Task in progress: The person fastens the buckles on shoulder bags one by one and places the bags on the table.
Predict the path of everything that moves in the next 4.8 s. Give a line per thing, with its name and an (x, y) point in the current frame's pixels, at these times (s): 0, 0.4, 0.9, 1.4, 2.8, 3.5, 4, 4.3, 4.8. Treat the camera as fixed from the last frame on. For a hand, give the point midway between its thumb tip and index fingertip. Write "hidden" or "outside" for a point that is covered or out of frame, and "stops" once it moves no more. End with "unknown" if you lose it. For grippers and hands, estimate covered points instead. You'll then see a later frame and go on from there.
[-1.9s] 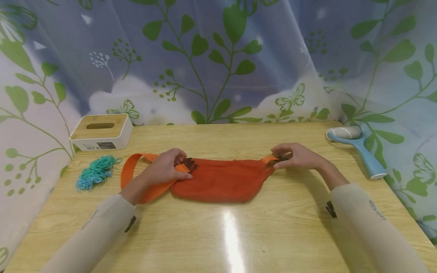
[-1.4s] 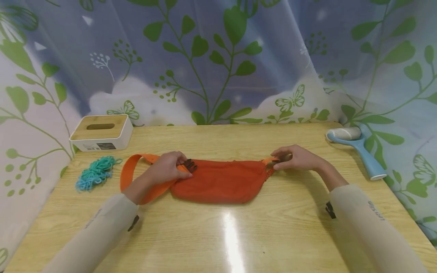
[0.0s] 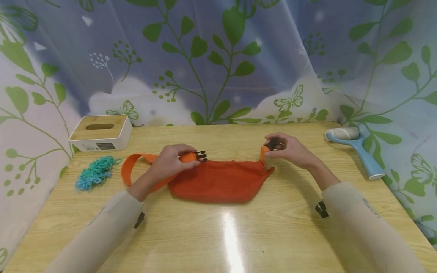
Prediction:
left hand: (200, 157) (202, 155) (206, 155) (209, 155) (221, 157) (227, 158) stops
right hand: (264, 146) (261, 144) (256, 148) (253, 150) (246, 156) stops

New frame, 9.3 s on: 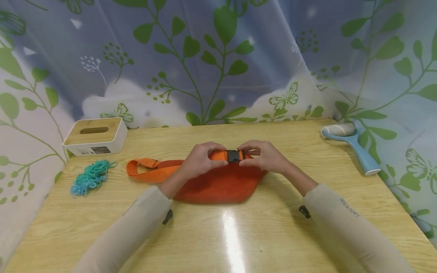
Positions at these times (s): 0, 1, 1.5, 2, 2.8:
left hand: (227, 156) (224, 162) (224, 165) (223, 165) (216, 156)
right hand: (238, 156) (235, 161) (235, 164) (234, 164) (237, 153)

